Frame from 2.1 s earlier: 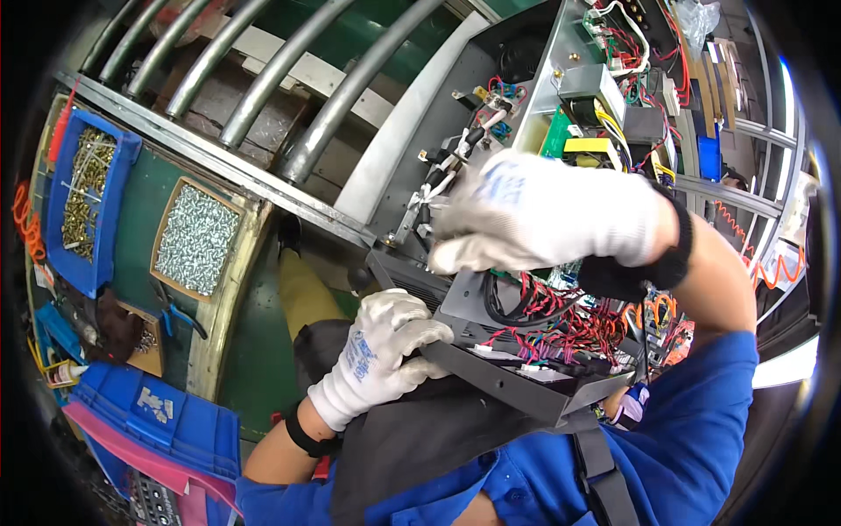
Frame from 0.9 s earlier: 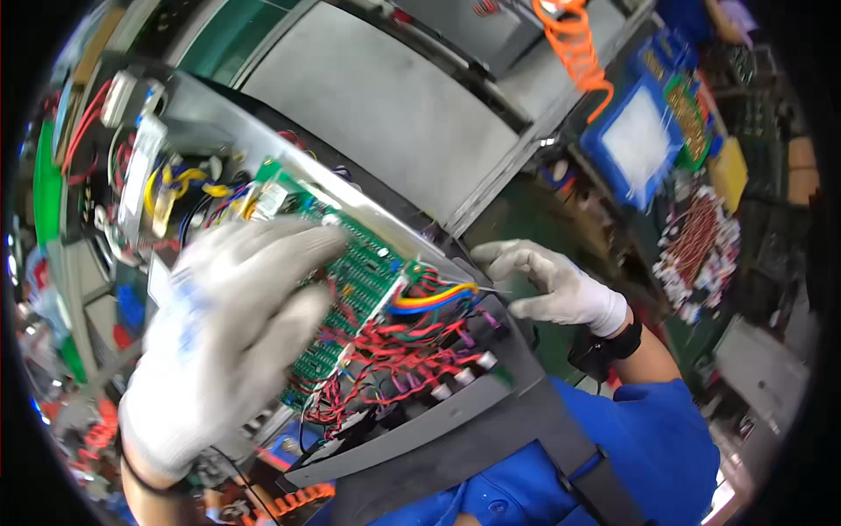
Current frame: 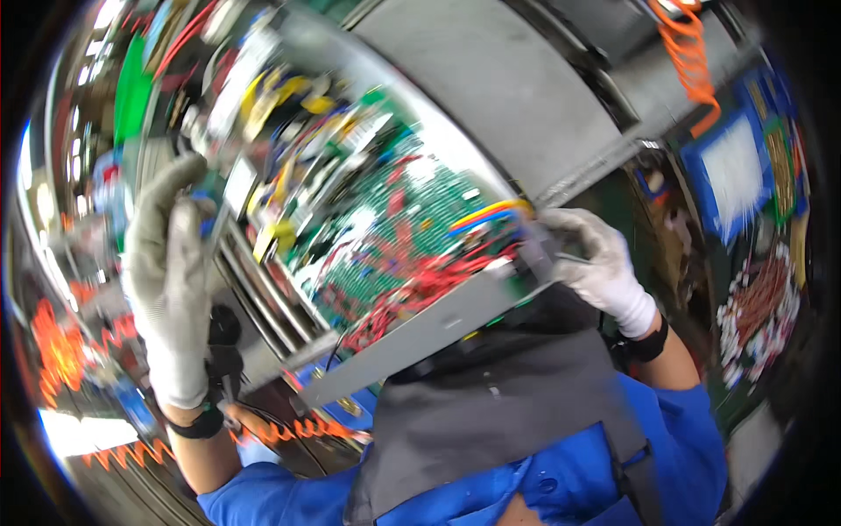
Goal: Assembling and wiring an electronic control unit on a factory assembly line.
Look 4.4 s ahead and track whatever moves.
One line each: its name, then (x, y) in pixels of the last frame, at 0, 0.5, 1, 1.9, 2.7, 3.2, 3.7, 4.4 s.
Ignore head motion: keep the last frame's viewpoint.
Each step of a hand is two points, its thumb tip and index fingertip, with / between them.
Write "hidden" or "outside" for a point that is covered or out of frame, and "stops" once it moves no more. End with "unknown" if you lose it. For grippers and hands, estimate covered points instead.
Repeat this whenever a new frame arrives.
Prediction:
pneumatic screwdriver with long bit: hidden hidden hidden hidden hidden hidden (241, 389) (232, 365)
left hand: (185, 200)/(191, 165) (400, 366)/(390, 351) (401, 366)/(399, 359) (372, 347)/(376, 339) (407, 389)/(409, 373) (366, 339)/(378, 326) (331, 395)/(341, 370) (342, 392)/(347, 373)
right hand: (544, 272)/(546, 220) (646, 250)/(654, 224) (649, 276)/(659, 257) (577, 255)/(576, 239) (648, 160)/(643, 155) unknown

